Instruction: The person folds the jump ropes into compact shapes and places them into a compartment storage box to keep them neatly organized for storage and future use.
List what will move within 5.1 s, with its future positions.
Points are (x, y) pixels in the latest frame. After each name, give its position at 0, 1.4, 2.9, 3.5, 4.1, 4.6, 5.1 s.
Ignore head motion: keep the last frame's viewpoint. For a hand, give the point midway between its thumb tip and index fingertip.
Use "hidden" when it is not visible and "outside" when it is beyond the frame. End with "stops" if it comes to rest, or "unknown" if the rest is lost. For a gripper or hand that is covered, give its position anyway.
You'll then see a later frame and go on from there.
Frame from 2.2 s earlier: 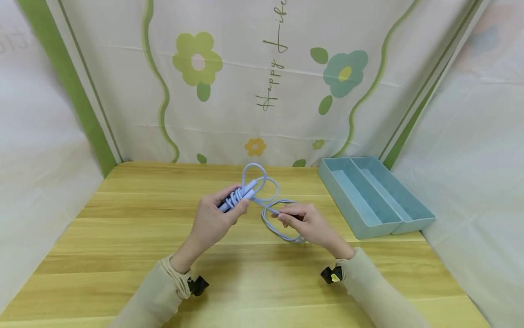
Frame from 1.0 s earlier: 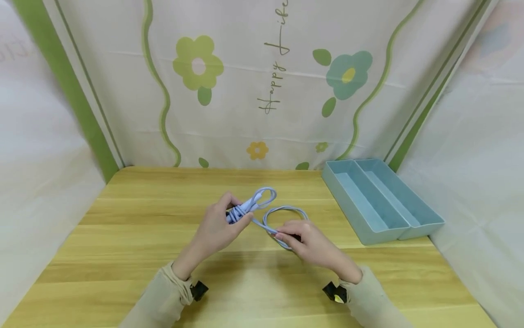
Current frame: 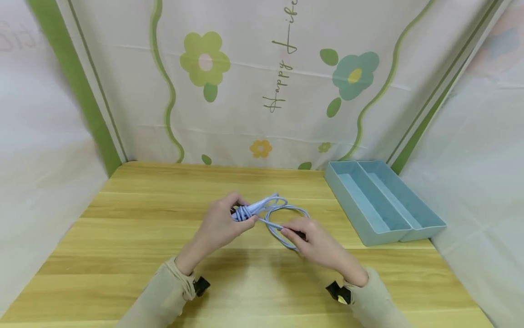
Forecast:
light blue jump rope: (250, 210) (254, 222) (245, 199) (240, 197) (246, 203) (252, 211) (254, 213)
left hand: (252, 217) (256, 230) (252, 200) (249, 199) (253, 209) (257, 217) (259, 219)
right hand: (280, 238) (258, 203) (262, 221) (261, 221) (270, 224) (268, 226) (263, 222)

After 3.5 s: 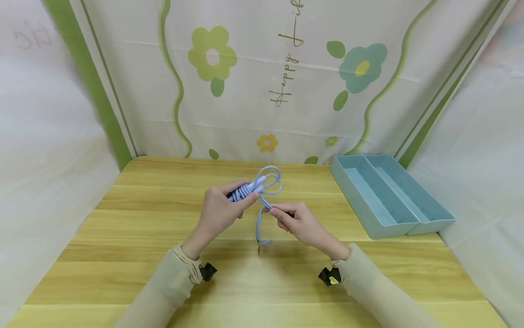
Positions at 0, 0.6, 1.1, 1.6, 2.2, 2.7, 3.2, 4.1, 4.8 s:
light blue jump rope: (247, 190) (253, 196) (259, 203) (261, 206) (263, 216) (264, 222) (267, 218) (259, 216) (263, 215)
left hand: (256, 192) (260, 202) (264, 210) (266, 211) (268, 220) (266, 226) (271, 222) (263, 222) (269, 214)
right hand: (267, 213) (276, 216) (275, 219) (269, 215) (268, 221) (267, 217) (276, 204) (281, 208) (275, 207)

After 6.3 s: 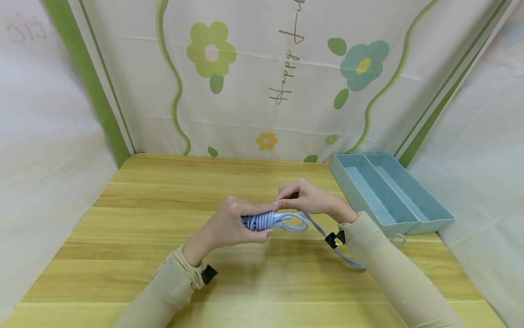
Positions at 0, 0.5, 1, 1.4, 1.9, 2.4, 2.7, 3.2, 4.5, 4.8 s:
light blue jump rope: (268, 220) (268, 220) (265, 214) (263, 209) (246, 190) (248, 188) (245, 187) (243, 185) (248, 189) (250, 194)
left hand: (272, 221) (272, 221) (272, 216) (269, 212) (254, 193) (254, 191) (252, 189) (249, 186) (254, 191) (256, 196)
right hand: (276, 209) (276, 209) (276, 211) (279, 215) (272, 225) (268, 228) (269, 227) (262, 221) (271, 226) (277, 227)

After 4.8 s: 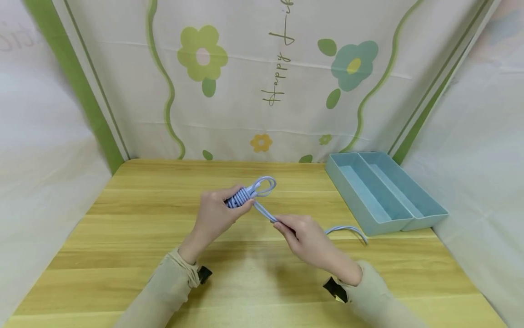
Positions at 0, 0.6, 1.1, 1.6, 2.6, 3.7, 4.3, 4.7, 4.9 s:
light blue jump rope: (244, 196) (251, 201) (254, 208) (270, 219) (278, 229) (272, 208) (256, 193) stops
left hand: (250, 198) (256, 204) (259, 213) (271, 225) (285, 233) (278, 211) (261, 193) (265, 189) (266, 189)
right hand: (272, 228) (276, 231) (281, 227) (281, 224) (288, 210) (288, 211) (268, 212) (263, 215) (264, 215)

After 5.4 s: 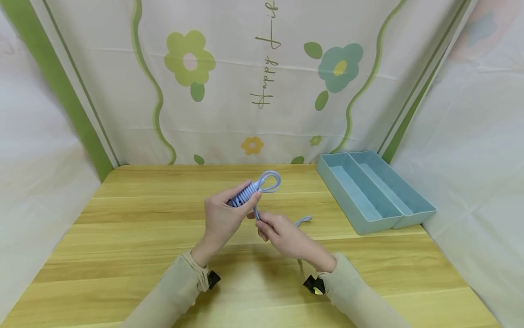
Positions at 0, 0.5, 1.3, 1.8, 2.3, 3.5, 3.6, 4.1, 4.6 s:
light blue jump rope: (247, 192) (258, 200) (267, 204) (266, 215) (266, 216) (272, 225) (272, 224) (272, 222) (273, 220)
left hand: (255, 189) (261, 200) (270, 209) (272, 217) (272, 223) (277, 233) (277, 231) (277, 230) (280, 222)
right hand: (251, 224) (267, 227) (271, 225) (275, 227) (279, 220) (281, 214) (279, 210) (279, 207) (282, 205)

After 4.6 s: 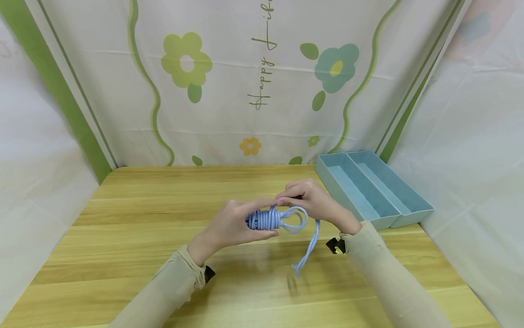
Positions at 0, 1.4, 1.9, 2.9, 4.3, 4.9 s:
light blue jump rope: (269, 220) (255, 206) (250, 198) (245, 186) (255, 192) (261, 198)
left hand: (277, 221) (260, 210) (255, 199) (250, 183) (263, 195) (263, 201)
right hand: (279, 205) (273, 214) (267, 216) (253, 213) (275, 218) (273, 218)

